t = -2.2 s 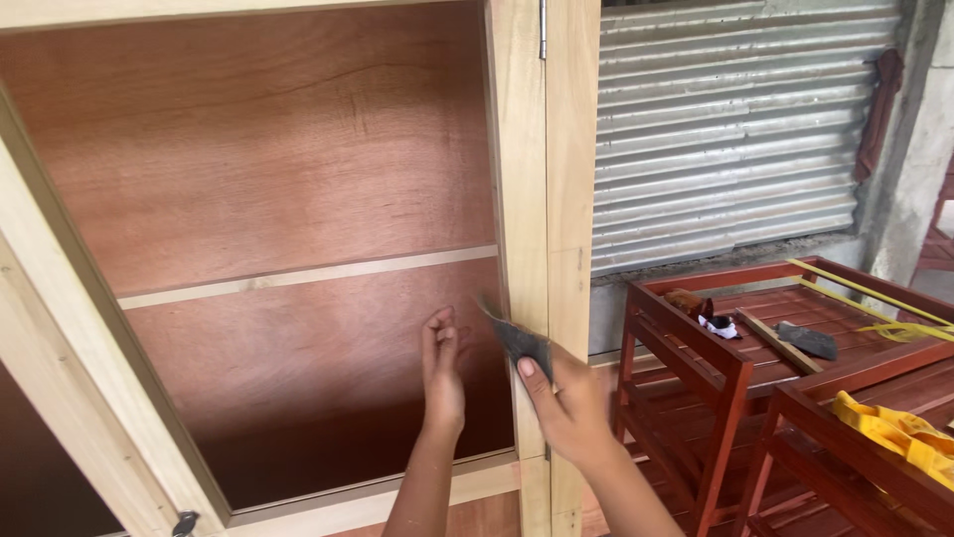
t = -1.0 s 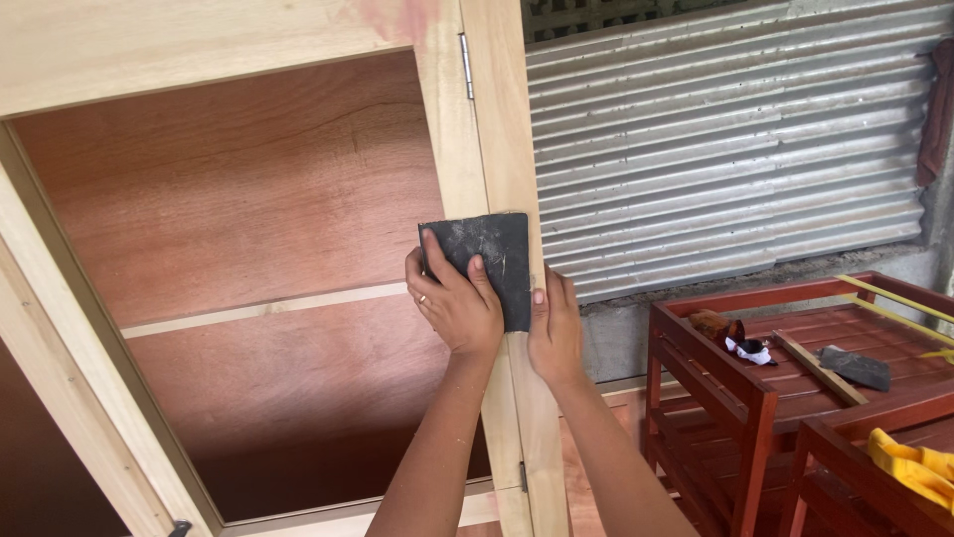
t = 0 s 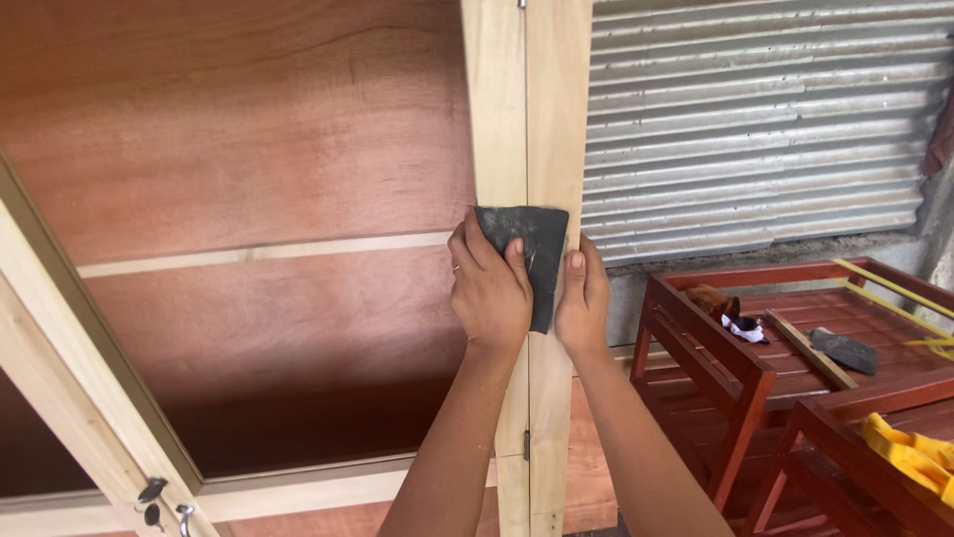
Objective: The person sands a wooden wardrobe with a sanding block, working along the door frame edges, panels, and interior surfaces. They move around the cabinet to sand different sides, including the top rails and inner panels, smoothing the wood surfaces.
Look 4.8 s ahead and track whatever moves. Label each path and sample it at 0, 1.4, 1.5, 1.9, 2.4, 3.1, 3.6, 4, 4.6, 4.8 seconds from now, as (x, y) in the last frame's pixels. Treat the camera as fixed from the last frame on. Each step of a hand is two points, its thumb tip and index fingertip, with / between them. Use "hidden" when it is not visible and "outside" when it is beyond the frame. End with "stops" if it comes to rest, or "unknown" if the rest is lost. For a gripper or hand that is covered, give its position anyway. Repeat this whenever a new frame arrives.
folded dark gray sandpaper sheet: (525, 261) (525, 297) (524, 251) (521, 176) (517, 265) (516, 355) (505, 200) (510, 278) (515, 375) (516, 309)
left hand: (521, 232)/(464, 203) (522, 272)/(470, 243) (520, 224)/(468, 195) (516, 143)/(458, 117) (510, 238)/(462, 210) (506, 330)/(472, 298) (484, 182)/(459, 159) (492, 255)/(468, 235) (497, 353)/(483, 334) (499, 287)/(480, 279)
right hand: (579, 253)/(566, 234) (578, 255)/(564, 236) (578, 253)/(568, 234) (579, 254)/(559, 250) (590, 258)/(568, 258) stops

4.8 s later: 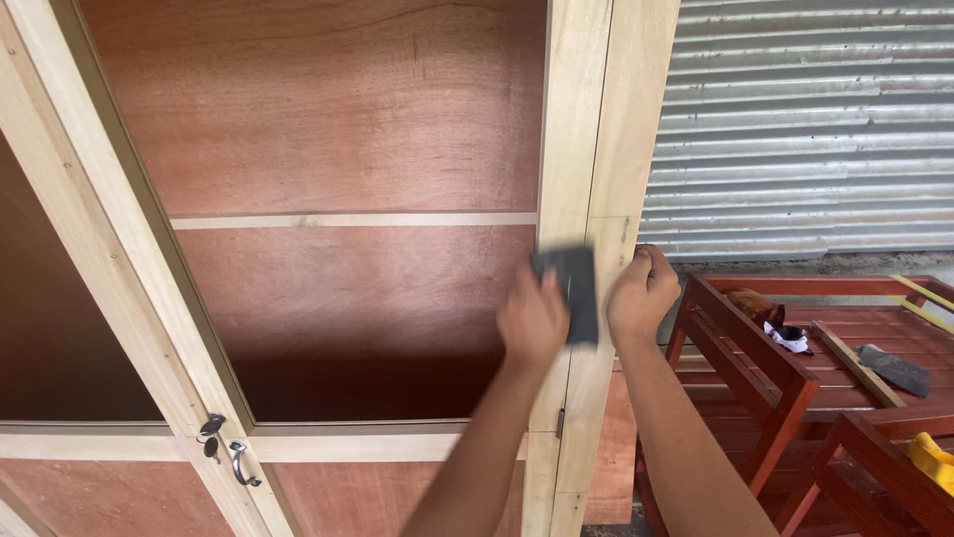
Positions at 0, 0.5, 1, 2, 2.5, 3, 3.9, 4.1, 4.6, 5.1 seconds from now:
folded dark gray sandpaper sheet: (566, 294) (556, 343) (576, 189) (542, 340) (683, 392) (726, 398) (695, 438) (685, 451) (646, 390) (572, 322)
left hand: (552, 270)/(532, 262) (577, 328)/(527, 303) (594, 166)/(517, 129) (534, 296)/(537, 302) (654, 350)/(654, 348) (683, 407)/(679, 407) (651, 422)/(651, 421) (662, 435)/(657, 426) (630, 398)/(627, 402) (515, 257)/(500, 247)
right hand: (644, 254)/(626, 254) (643, 258)/(627, 257) (642, 263)/(623, 257) (643, 347)/(617, 338) (715, 409)/(691, 398) (769, 413)/(770, 406) (727, 436)/(727, 430) (719, 448)/(718, 443) (622, 374)/(692, 334) (541, 310)/(627, 272)

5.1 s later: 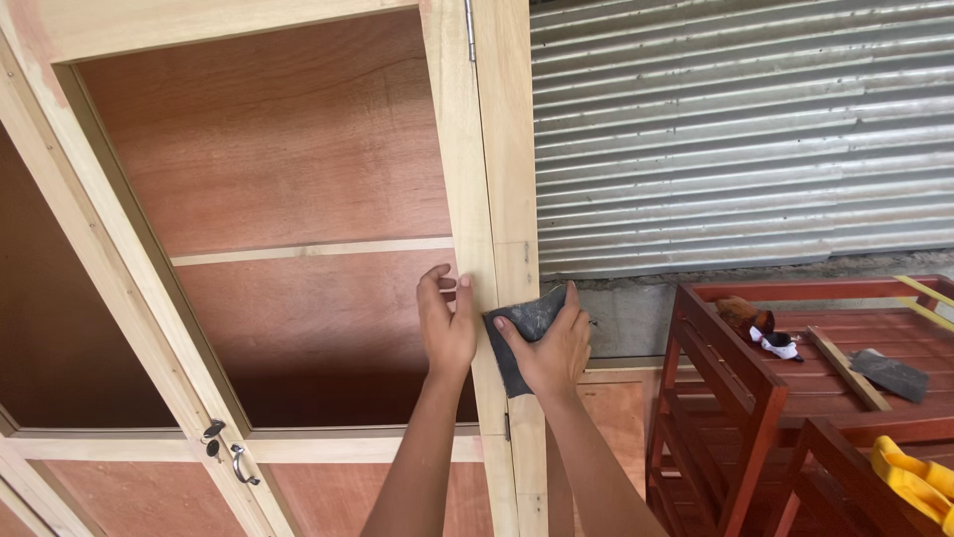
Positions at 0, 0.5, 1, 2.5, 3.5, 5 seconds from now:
folded dark gray sandpaper sheet: (528, 336) (513, 223) (529, 370) (531, 282) (530, 209) (533, 323)
left hand: (463, 279)/(454, 271) (464, 278)/(478, 299) (465, 279)/(483, 296) (500, 281)/(486, 285) (467, 279)/(485, 295) (460, 282)/(484, 298)
right hand: (499, 325)/(578, 287) (488, 198)/(576, 151) (507, 344)/(572, 304) (490, 262)/(586, 212) (496, 221)/(549, 167) (512, 342)/(534, 298)

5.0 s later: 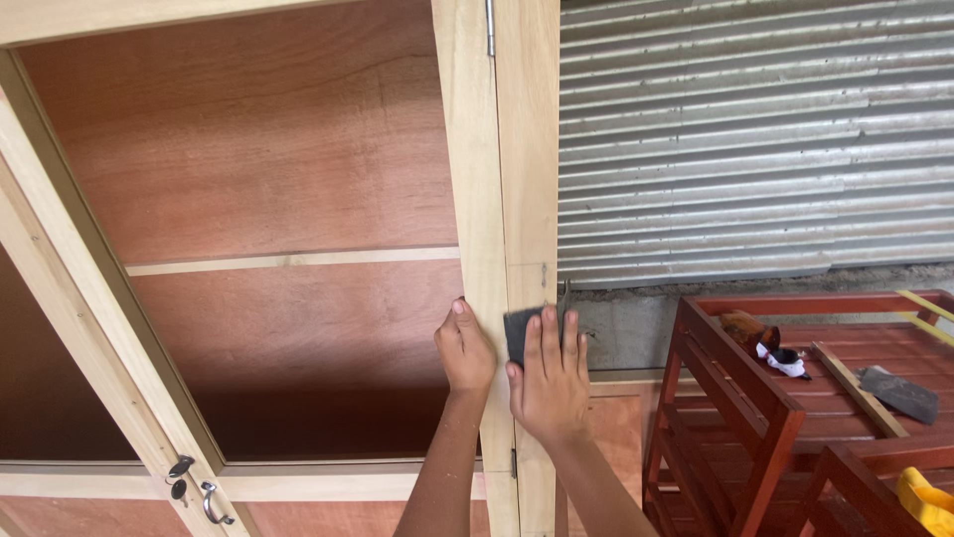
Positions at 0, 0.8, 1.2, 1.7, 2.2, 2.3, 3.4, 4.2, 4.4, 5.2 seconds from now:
folded dark gray sandpaper sheet: (535, 343) (537, 392) (538, 392) (538, 392) (550, 274) (554, 259) (549, 180) (563, 165) (533, 298) (538, 310)
left hand: (458, 299)/(482, 315) (459, 302)/(482, 320) (460, 301)/(486, 326) (460, 300)/(483, 324) (461, 298)/(486, 317) (462, 296)/(487, 315) (465, 298)/(485, 324) (469, 311)/(485, 328) (440, 330)/(455, 345) (432, 311)/(444, 327)
right hand: (513, 363)/(537, 316) (519, 408)/(540, 367) (521, 407)/(543, 368) (520, 407)/(540, 367) (524, 293)/(546, 245) (524, 285)/(542, 236) (491, 202)/(502, 137) (501, 187)/(521, 123) (482, 310)/(496, 261) (486, 319)/(500, 267)

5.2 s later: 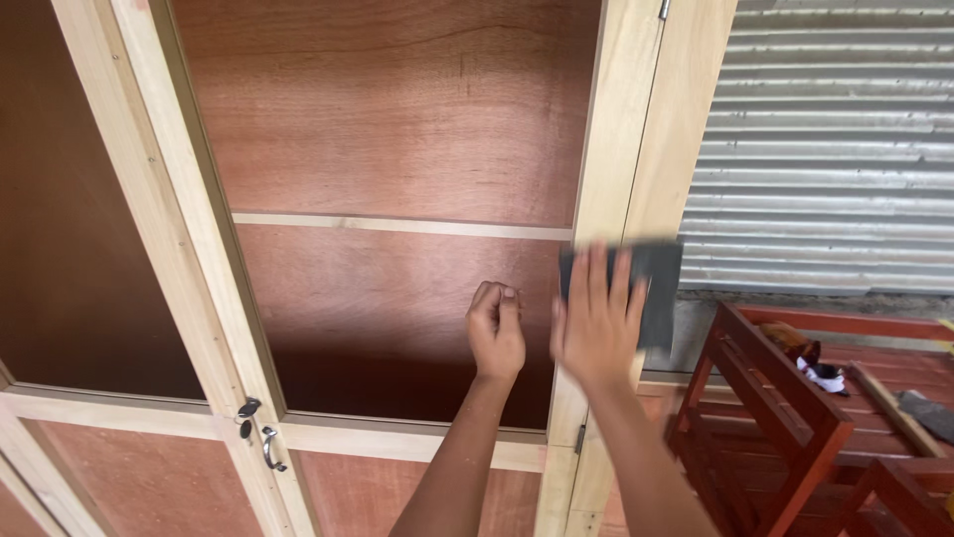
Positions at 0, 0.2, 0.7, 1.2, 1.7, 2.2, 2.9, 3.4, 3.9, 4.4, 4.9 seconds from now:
folded dark gray sandpaper sheet: (619, 295) (611, 341) (622, 219) (609, 262) (592, 211) (589, 132) (568, 306) (573, 285) (586, 168) (556, 347) (576, 147)
left hand: (509, 286)/(517, 303) (499, 280)/(509, 297) (531, 291)/(531, 289) (619, 265)/(576, 221) (626, 206)/(541, 161) (595, 108)/(564, 122) (567, 292)/(551, 289) (582, 273)/(546, 254) (604, 141)/(565, 150) (567, 326)/(545, 314) (592, 107)/(568, 132)
right hand: (560, 299)/(584, 249) (557, 346)/(575, 301) (559, 230)/(587, 169) (624, 267)/(614, 237) (654, 280)/(639, 263) (655, 296)/(639, 287) (655, 297)/(638, 292) (656, 298)/(642, 291) (654, 300)/(641, 294) stops

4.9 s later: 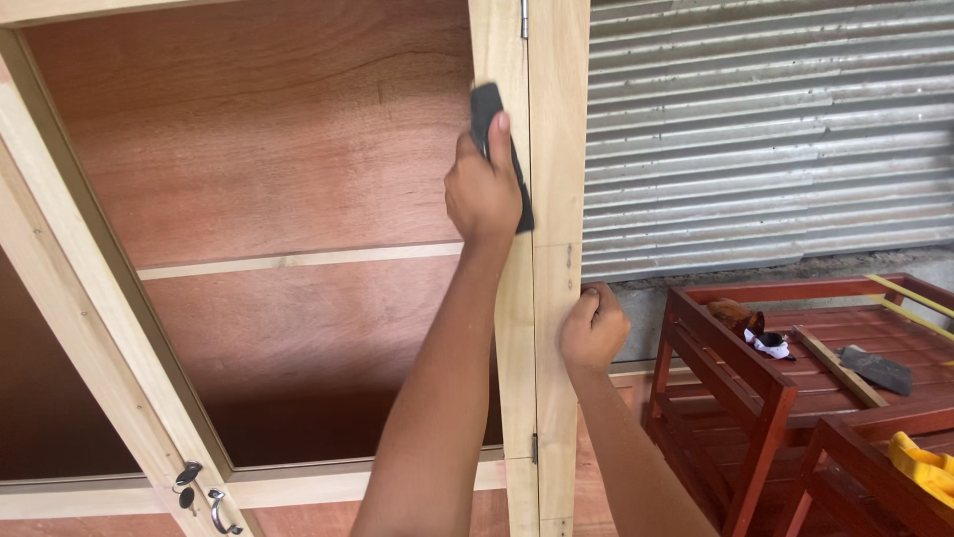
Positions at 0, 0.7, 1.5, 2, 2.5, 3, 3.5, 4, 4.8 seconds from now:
folded dark gray sandpaper sheet: (498, 157) (511, 336) (511, 337) (503, 222) (499, 206) (509, 271) (537, 239) (534, 220) (532, 145)
left hand: (504, 118)/(489, 143) (512, 307)/(502, 322) (514, 306)/(504, 319) (532, 204)/(467, 163) (545, 187)/(506, 134) (555, 273)/(462, 206) (575, 212)/(572, 157) (570, 192)/(555, 137) (575, 110)/(551, 47)
right hand: (591, 293)/(579, 289) (595, 292)/(583, 289) (596, 293)/(582, 291) (592, 296)/(580, 297) (595, 301)/(582, 296) (595, 299)/(583, 299) (594, 302)/(581, 298) (597, 317)/(581, 314) (660, 289)/(637, 287)

